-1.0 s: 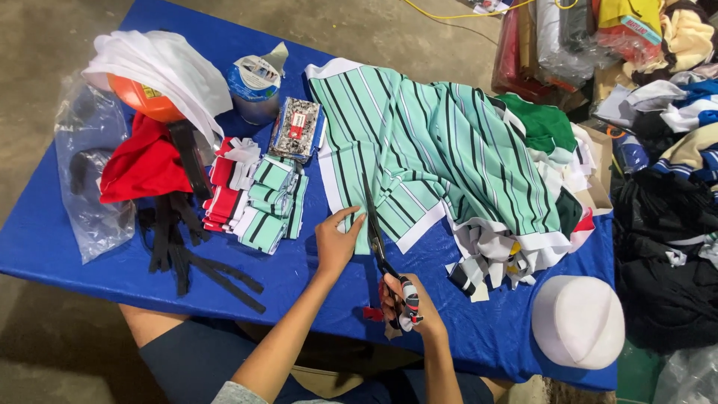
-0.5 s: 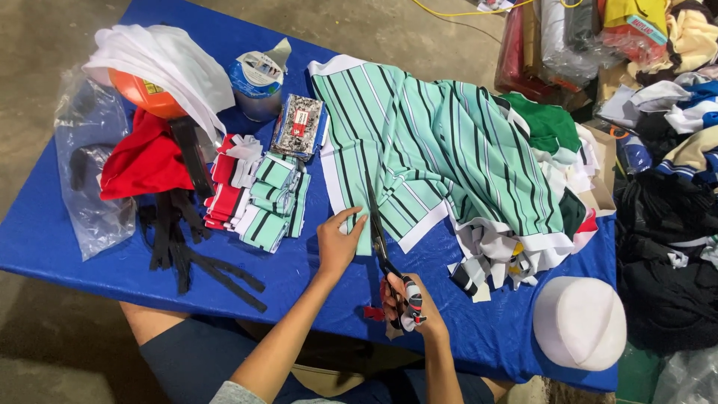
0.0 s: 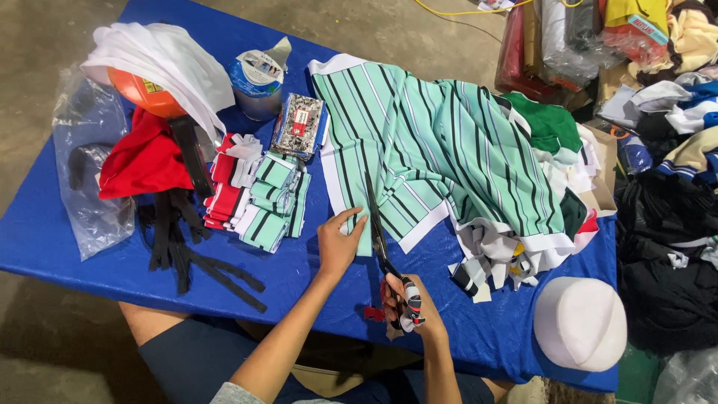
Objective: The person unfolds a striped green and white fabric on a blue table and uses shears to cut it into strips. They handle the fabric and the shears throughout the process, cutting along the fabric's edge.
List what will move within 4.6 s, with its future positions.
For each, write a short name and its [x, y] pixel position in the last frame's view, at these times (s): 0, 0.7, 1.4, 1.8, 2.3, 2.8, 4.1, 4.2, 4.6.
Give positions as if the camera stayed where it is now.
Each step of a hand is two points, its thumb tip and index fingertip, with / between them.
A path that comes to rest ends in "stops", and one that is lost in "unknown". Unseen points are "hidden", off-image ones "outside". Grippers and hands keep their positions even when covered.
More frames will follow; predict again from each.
left hand: [366, 218]/[363, 209] [366, 218]/[364, 210] [365, 219]/[364, 211] [365, 219]/[364, 212] [365, 219]/[364, 212] [353, 210]/[330, 189] [361, 194]/[338, 195] [360, 192]/[341, 190] [360, 189]/[344, 205]

